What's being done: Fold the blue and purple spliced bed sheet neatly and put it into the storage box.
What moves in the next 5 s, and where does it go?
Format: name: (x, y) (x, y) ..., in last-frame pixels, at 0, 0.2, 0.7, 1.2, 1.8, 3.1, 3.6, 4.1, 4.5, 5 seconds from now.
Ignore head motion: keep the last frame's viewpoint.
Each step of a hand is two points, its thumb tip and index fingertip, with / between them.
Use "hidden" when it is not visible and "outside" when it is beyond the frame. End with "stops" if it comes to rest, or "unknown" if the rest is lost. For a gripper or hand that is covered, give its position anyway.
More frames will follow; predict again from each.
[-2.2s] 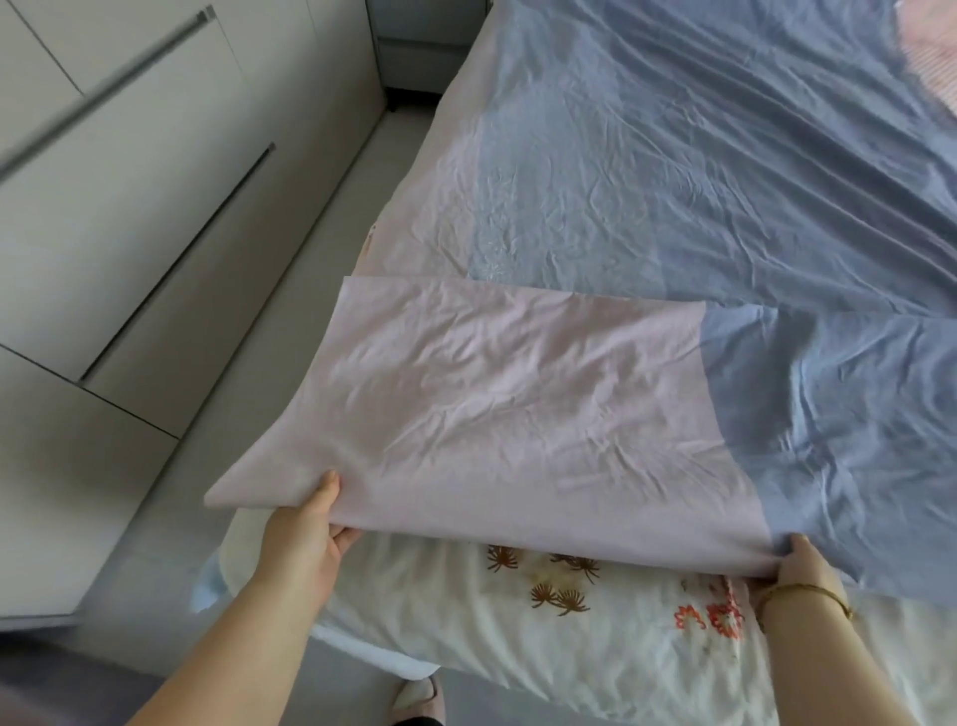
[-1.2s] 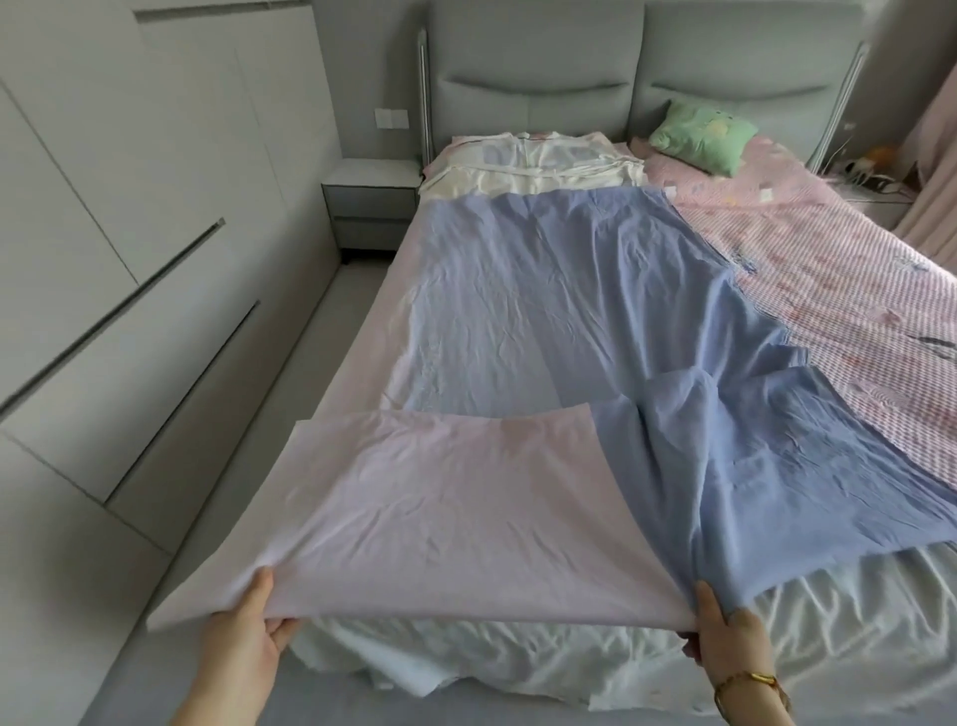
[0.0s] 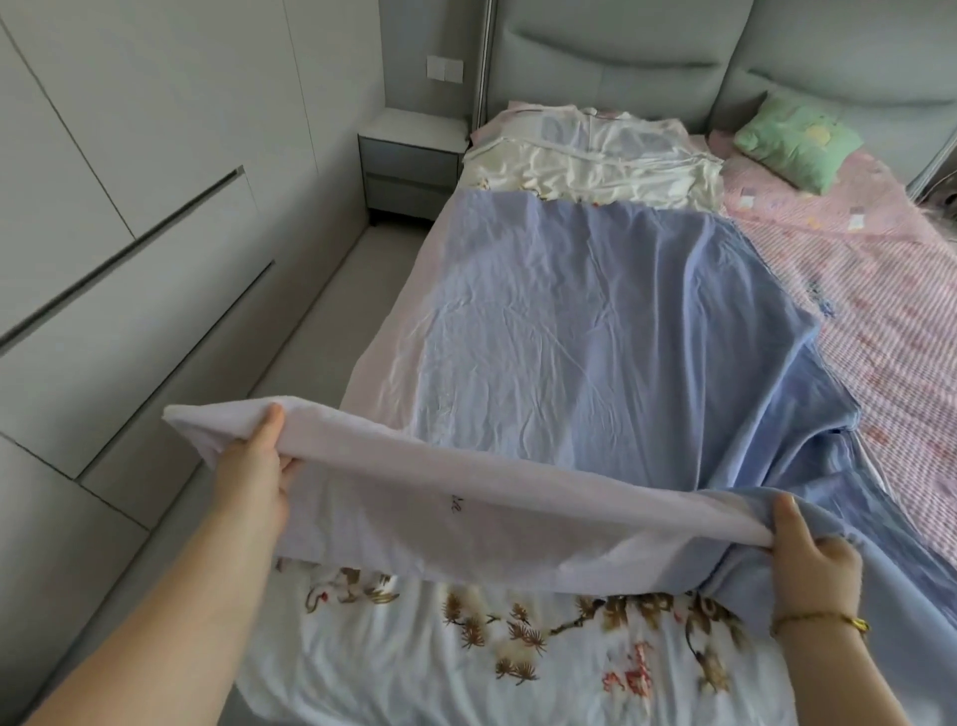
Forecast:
blue and purple bed sheet: (598, 404) (575, 371) (589, 376) (670, 390) (756, 414) (858, 459) (841, 457) (862, 447) (912, 447) (826, 436)
left hand: (271, 402)/(272, 416) (316, 341)/(306, 349) (445, 430)/(433, 416) (743, 487)/(735, 473) (900, 488)/(833, 455) outside outside outside outside (902, 480)/(917, 477)
right hand: (782, 495)/(767, 516) (740, 412)/(736, 439) (692, 473)/(686, 463) outside/(953, 565) (936, 563)/outside outside outside unknown

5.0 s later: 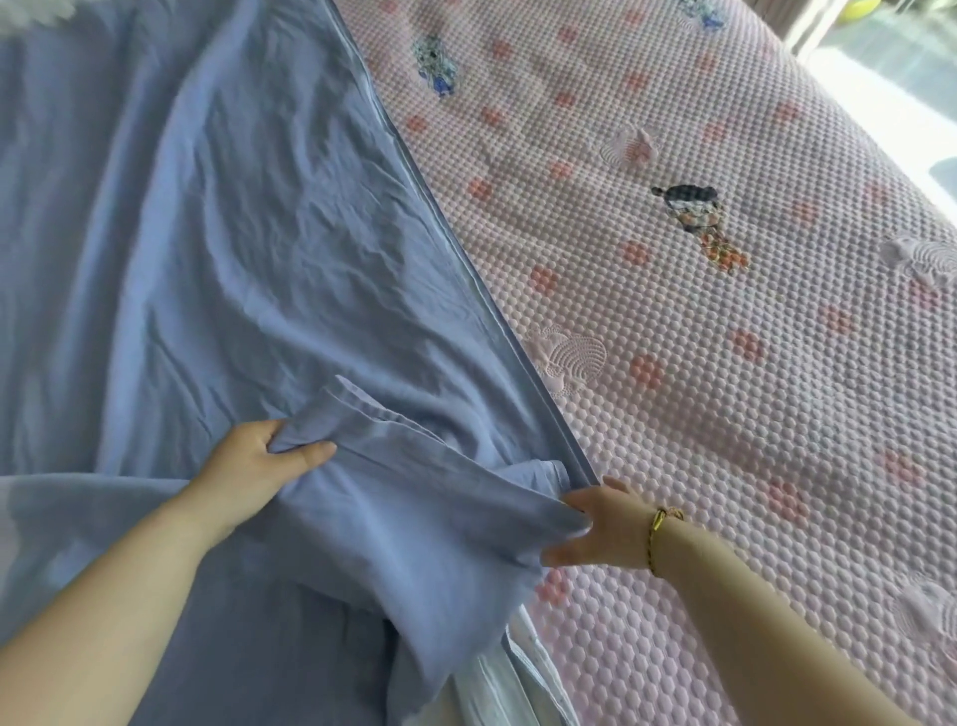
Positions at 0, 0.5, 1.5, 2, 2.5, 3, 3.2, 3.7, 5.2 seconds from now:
blue and purple bed sheet: (254, 389) (326, 315) (176, 356) (112, 355) (89, 357) outside outside outside outside
left hand: (335, 441)/(333, 440) (410, 100)/(370, 120) (126, 483)/(118, 494) (12, 360)/(19, 385) outside outside outside outside outside
right hand: (516, 570)/(549, 548) (543, 383)/(563, 411) (325, 384)/(349, 339) (328, 393)/(369, 361) (153, 357)/(191, 301) (172, 333)/(165, 296) outside outside outside

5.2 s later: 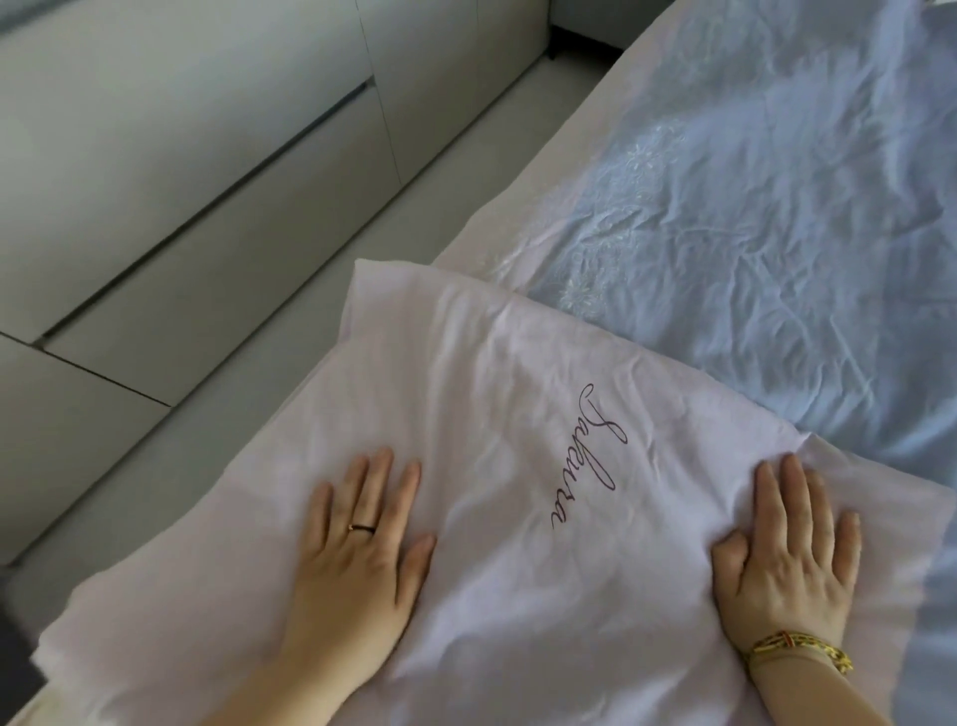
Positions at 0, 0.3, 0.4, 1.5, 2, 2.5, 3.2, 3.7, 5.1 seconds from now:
blue and purple bed sheet: (658, 359) (689, 373) (766, 416) outside outside outside outside outside hidden
left hand: (425, 502)/(409, 466) (431, 518)/(408, 478) (436, 514)/(414, 445) outside outside outside outside outside unknown
right hand: (731, 524)/(762, 460) (744, 538)/(772, 456) (773, 597)/(803, 519) unknown

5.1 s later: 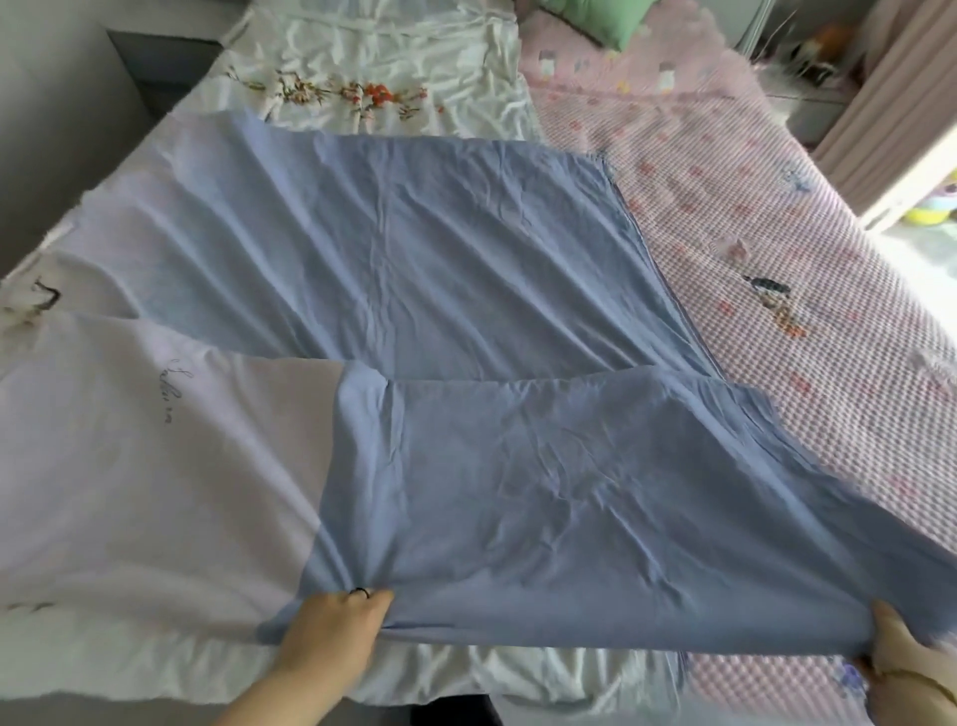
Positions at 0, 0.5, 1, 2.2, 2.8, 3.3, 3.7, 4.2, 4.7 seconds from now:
blue and purple bed sheet: hidden hidden (388, 372) (115, 399) (118, 471) (127, 463) (27, 553) outside (58, 343)

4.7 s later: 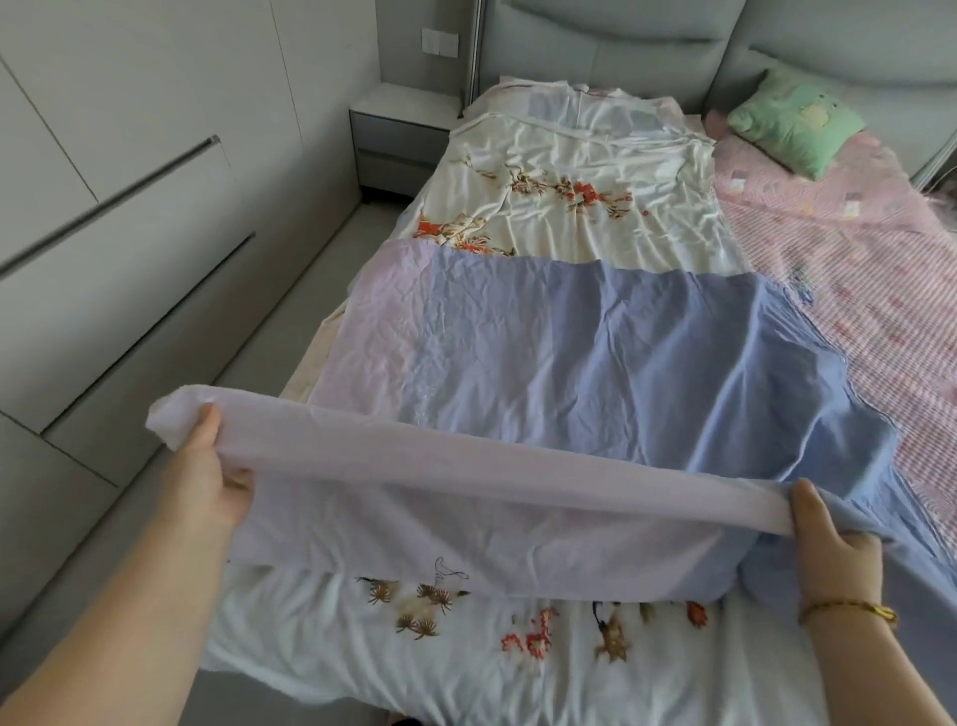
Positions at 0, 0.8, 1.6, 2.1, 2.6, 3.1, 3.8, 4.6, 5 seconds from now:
blue and purple bed sheet: (576, 434) (577, 395) (724, 437) (826, 447) (856, 427) (800, 431) (896, 460) (794, 428) (772, 420)
left hand: (215, 398)/(235, 405) (409, 395)/(392, 390) (866, 530)/(887, 529) outside outside (849, 377)/(876, 384) outside/(950, 378) (817, 391)/(795, 390) (784, 393)/(777, 402)
right hand: (794, 480)/(785, 494) (666, 447)/(661, 431) outside outside outside (934, 542)/(955, 543) outside outside outside

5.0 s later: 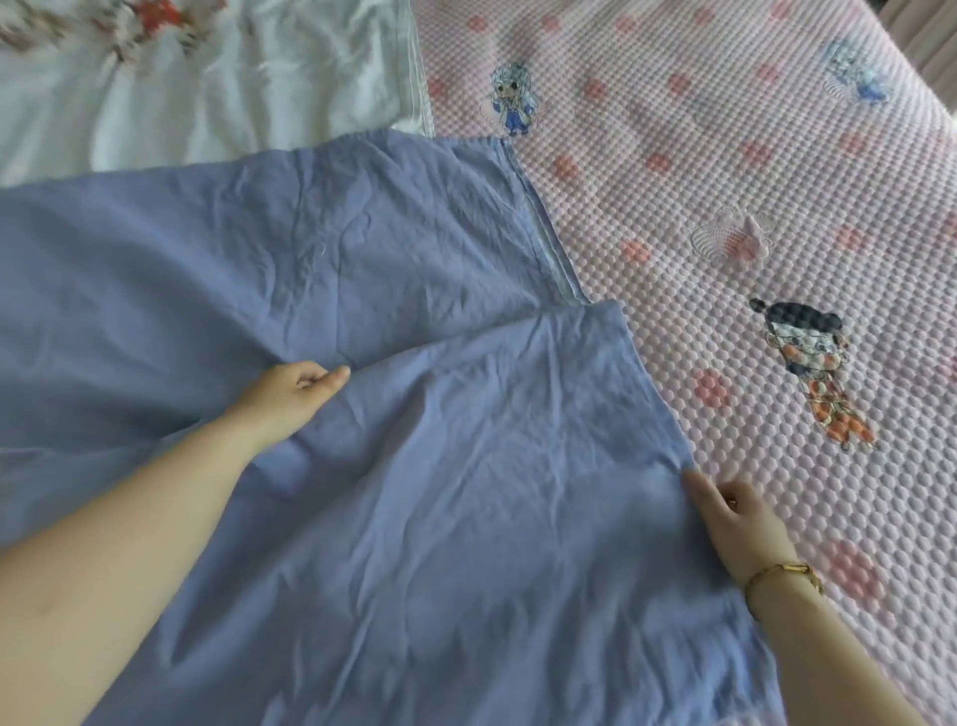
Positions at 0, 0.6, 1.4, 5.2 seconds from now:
blue and purple bed sheet: (359, 419) (317, 423) (260, 376) hidden
left hand: (352, 368)/(338, 393) (268, 417)/(223, 417) (213, 396)/(205, 436) unknown
right hand: (674, 469)/(690, 508) (539, 452)/(578, 398) (465, 325)/(482, 286) unknown

